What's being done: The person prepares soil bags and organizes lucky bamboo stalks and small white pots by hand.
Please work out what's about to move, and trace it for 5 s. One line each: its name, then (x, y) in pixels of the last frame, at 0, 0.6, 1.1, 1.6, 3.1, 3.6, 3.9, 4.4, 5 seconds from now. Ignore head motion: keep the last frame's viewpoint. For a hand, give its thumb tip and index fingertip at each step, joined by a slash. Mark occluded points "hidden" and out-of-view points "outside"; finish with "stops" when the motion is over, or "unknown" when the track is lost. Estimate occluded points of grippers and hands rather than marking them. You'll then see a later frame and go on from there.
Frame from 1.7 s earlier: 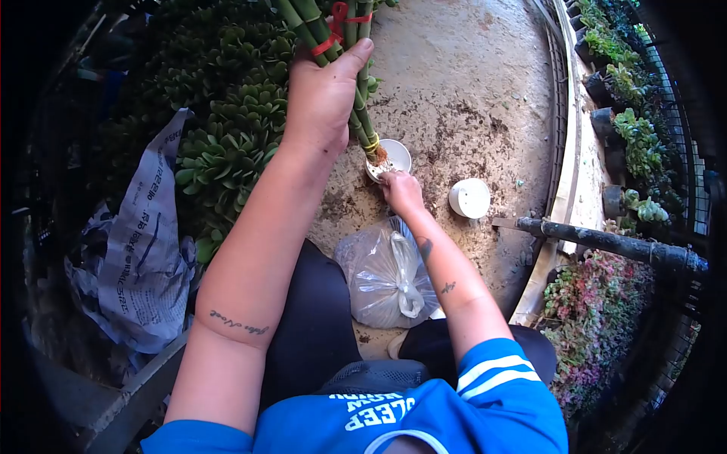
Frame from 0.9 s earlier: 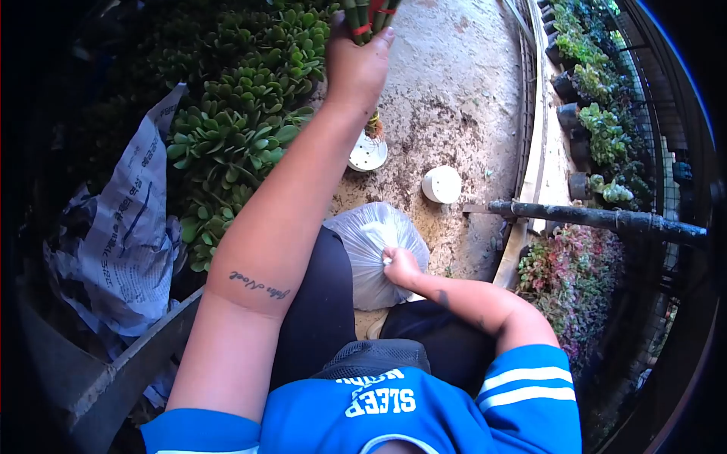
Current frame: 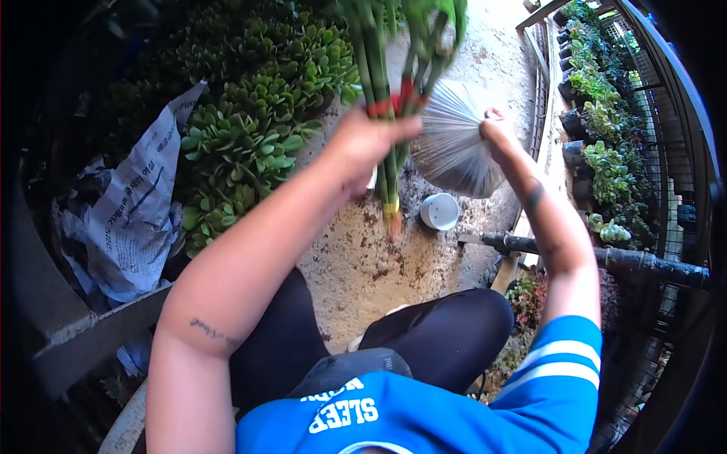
bundle of lucky bamboo stalks: (394, 96) (398, 206) (348, 230) (327, 225) (356, 202) stops
knotted plastic bag of soil: (460, 142) (439, 131) (435, 138) (435, 138) (436, 148) (443, 176) (437, 177) stops
small white pot: (440, 211) (440, 211) (440, 211) (411, 202) (409, 228) stops
left hand: (421, 125)/(413, 107) (390, 239)/(391, 224) (355, 252)/(355, 240) (334, 238)/(329, 231) (354, 198)/(343, 178) (448, 198)/(449, 186) (446, 179)/(445, 168) (451, 180)/(453, 178) (447, 180)/(445, 177)
right hand: (482, 130)/(483, 119) (459, 127)/(462, 114) (452, 215)/(457, 207) (419, 210)/(417, 212) (463, 166)/(460, 165) (450, 206)/(448, 206) (466, 171)/(463, 169) (453, 176)/(454, 174) (449, 179)/(450, 179)

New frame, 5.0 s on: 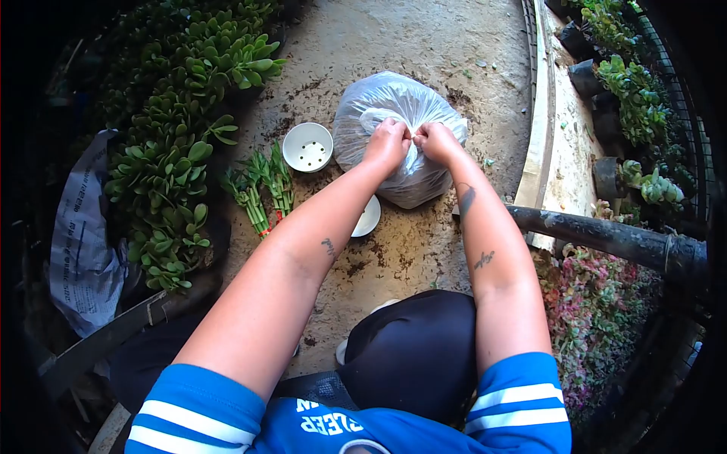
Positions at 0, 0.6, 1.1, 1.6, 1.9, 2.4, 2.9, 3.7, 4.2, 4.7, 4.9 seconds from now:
right hand: (415, 138)/(418, 137) (408, 129)/(417, 128) (409, 130)/(419, 133) (410, 134)/(417, 141) (416, 130)/(416, 136) (415, 130)/(416, 137) (411, 126)/(414, 137) (413, 128)/(408, 124) (412, 138)/(408, 132) (416, 131)/(412, 122) (416, 135)/(411, 124)

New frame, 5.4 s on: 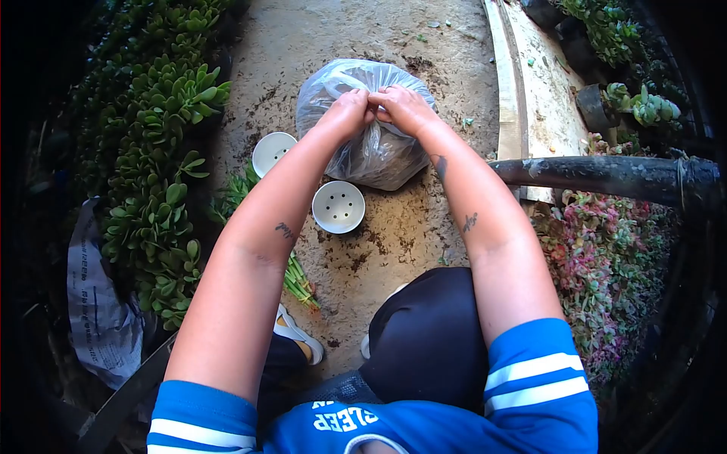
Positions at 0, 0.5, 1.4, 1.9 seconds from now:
left hand: (370, 109)/(365, 102) (362, 107)/(355, 100) (365, 109)/(352, 91) (365, 108)/(353, 94)

